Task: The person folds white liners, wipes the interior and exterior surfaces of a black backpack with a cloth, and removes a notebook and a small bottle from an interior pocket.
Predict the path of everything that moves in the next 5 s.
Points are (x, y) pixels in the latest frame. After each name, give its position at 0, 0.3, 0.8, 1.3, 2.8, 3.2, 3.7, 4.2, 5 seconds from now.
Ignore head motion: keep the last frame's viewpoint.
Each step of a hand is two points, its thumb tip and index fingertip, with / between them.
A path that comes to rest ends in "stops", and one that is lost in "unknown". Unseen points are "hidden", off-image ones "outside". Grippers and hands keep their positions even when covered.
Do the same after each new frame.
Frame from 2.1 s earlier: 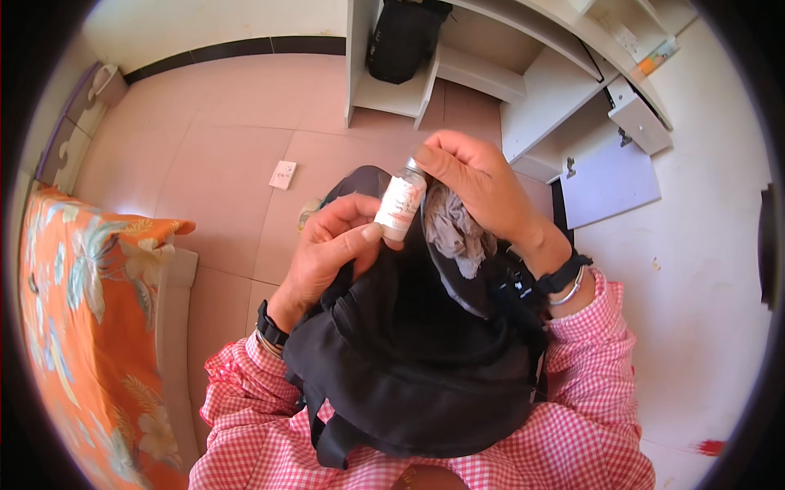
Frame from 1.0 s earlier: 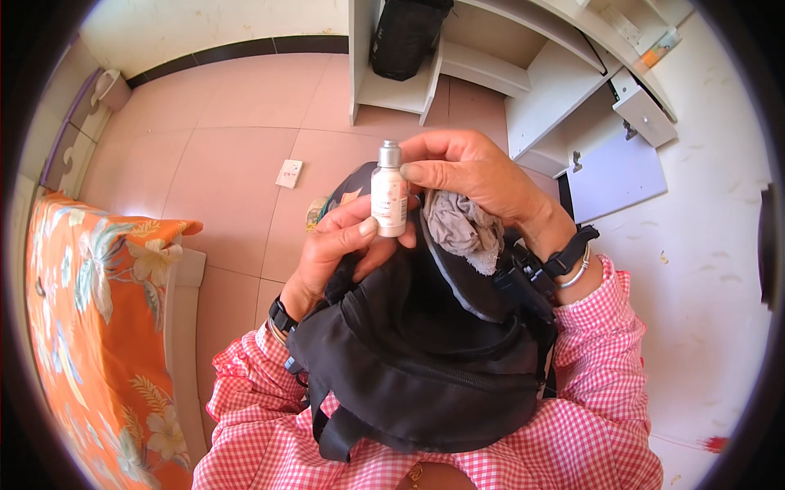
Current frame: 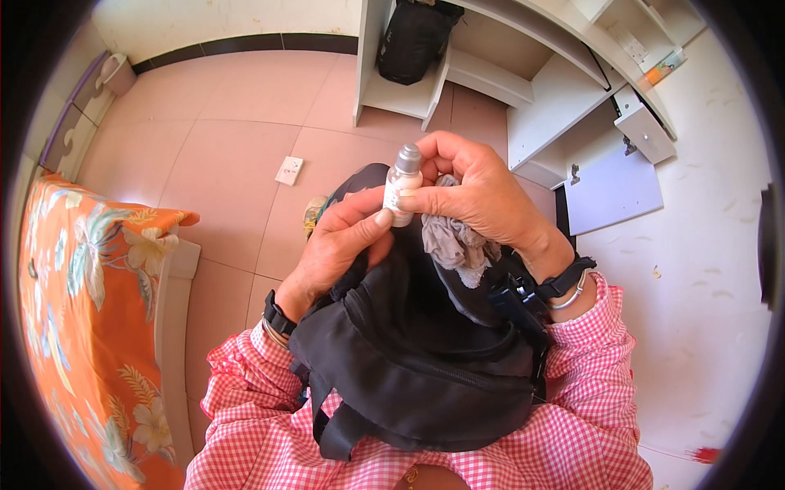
small white bottle with silver cap: (402, 187) (401, 190) (384, 190) (379, 187) (337, 212) (307, 201) (140, 240) (97, 195) hidden
black backpack: (417, 337) (416, 336) (417, 335) (414, 337) (425, 329) (402, 325) (436, 301) (486, 261) (499, 235)
crumpled gray cloth: (457, 239) (455, 240) (457, 242) (456, 240) (554, 297) (552, 293) (555, 274) (622, 234) (639, 209)
black fabric hair tie: (352, 272) (354, 274) (343, 275) (336, 275) (293, 285) (297, 289) (179, 288) (133, 241) hidden
left hand: (387, 212)/(408, 194) (392, 212)/(407, 190) (376, 211)/(405, 197) (363, 203)/(402, 187) (337, 229)/(357, 213) (299, 221)/(322, 211) (160, 241)/(158, 236) (109, 189)/(116, 185) (29, 291)/(31, 299)
right hand: (404, 198)/(406, 175) (399, 200)/(410, 176) (404, 207)/(400, 173) (409, 196)/(396, 175) (535, 252)/(548, 245) (539, 236)/(548, 230) (538, 225)/(548, 226) (628, 176)/(614, 155) (669, 177)/(657, 163)

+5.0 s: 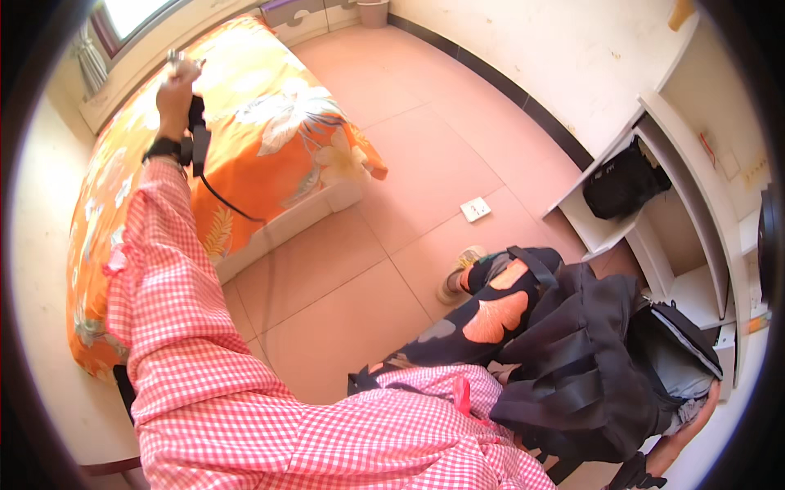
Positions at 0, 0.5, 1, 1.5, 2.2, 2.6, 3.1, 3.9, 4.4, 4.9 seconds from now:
small white bottle with silver cap: (182, 64) (214, 142) (224, 130) stops
black backpack: (595, 374) (596, 374) (597, 367) (590, 365) (578, 363) (580, 364) (576, 353) (569, 352) stops
crumpled gray cloth: (687, 413) (691, 400) (684, 399) (675, 395) (661, 402) (666, 403) (663, 389) (656, 391) (642, 395) (635, 408)
black fabric hair tie: (196, 110) (215, 151) (217, 155) (217, 155) (217, 155) (220, 157) (220, 149) (230, 156) stops
left hand: (213, 71)/(205, 78) (201, 145)/(202, 152) (171, 142)/(178, 149) (283, 181)/(283, 179) (293, 160)/(297, 151) (212, 161)/(213, 155) (208, 151)/(219, 148) (225, 178)/(217, 177) (253, 171)/(254, 167) (482, 368)/(575, 300)
right hand: (718, 397)/(717, 386) (721, 364)/(714, 359) (715, 363)/(713, 355) (699, 376)/(703, 361) (684, 378)/(690, 360) (690, 374)/(694, 358) (691, 349)/(683, 344) (684, 361)/(688, 347) (674, 354)/(671, 341) (665, 364)/(660, 359)

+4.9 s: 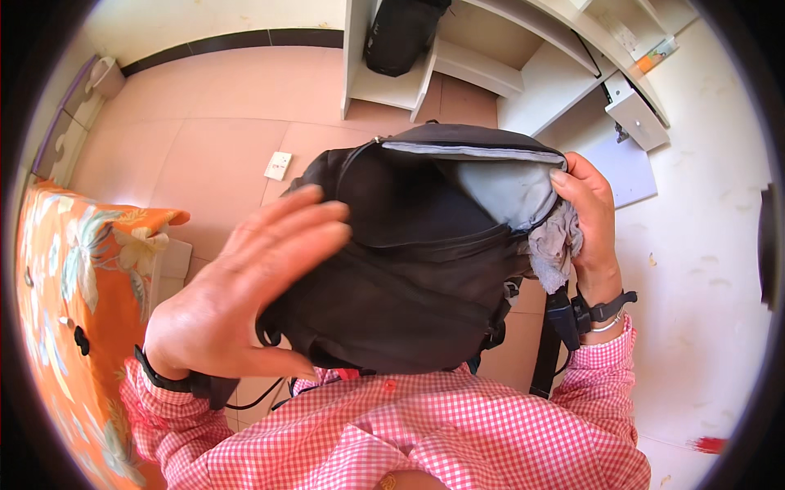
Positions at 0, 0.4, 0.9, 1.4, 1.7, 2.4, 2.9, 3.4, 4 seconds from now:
black backpack: (405, 251) (395, 250) (372, 262) (364, 268) (370, 270) (371, 252) (381, 248) (397, 264) (396, 246)
crumpled gray cloth: (554, 245) (530, 237) (510, 252) (498, 291) (475, 177) (403, 148) (397, 152) (399, 213) (371, 170)
left hand: (308, 366)/(330, 221) (290, 342)/(336, 315) (267, 345)/(296, 282) (322, 167)/(339, 158) (314, 168)/(316, 164) (280, 182)/(276, 175) (331, 290)/(331, 284) (305, 237)/(306, 228) (373, 268)/(371, 250)
right hand: (555, 172)/(543, 171) (522, 161)/(513, 164) (477, 193)/(476, 192) (448, 269)/(436, 253) (420, 144)/(404, 136) (356, 125)/(351, 127) (361, 126)/(352, 113) (335, 196)/(307, 197) (329, 171)/(309, 171)

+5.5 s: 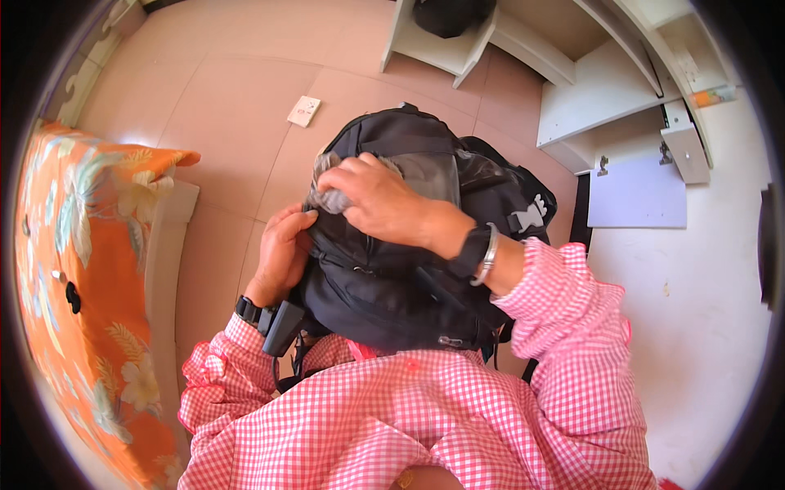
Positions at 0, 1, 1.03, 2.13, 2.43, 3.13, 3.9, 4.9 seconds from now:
black backpack: (411, 245) (403, 241) (402, 235) (392, 206) (388, 212) (388, 218) (415, 235) (442, 237)
crumpled gray cloth: (331, 186) (409, 212) (411, 177) (419, 272) (474, 204) (430, 258) (362, 211) (490, 272)
left hand: (308, 212)/(319, 207) (305, 172)/(324, 182) (305, 171)/(323, 181) (307, 106)/(324, 114) (290, 165)/(303, 176) (267, 195)/(280, 198) (307, 168)/(319, 175) (396, 254)/(415, 198)
right hand: (352, 207)/(328, 191) (421, 223)/(405, 191) (429, 199)/(415, 161) (438, 292)/(417, 280) (482, 212)/(477, 167) (456, 272)/(435, 243) (377, 223)/(359, 204) (506, 285)/(501, 240)

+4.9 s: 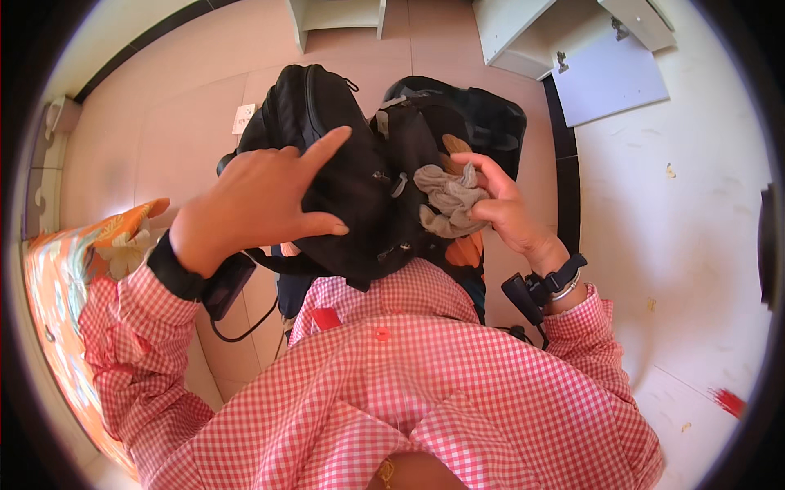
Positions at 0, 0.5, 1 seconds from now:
black backpack: (374, 178) (363, 171) (345, 128)
crumpled gray cloth: (450, 200) (433, 187) (587, 186)
left hand: (330, 211)/(334, 150) (322, 162)/(308, 160) (74, 160)/(80, 162)
right hand: (471, 208)/(452, 163) (398, 154)/(394, 129) (583, 114)/(576, 98)

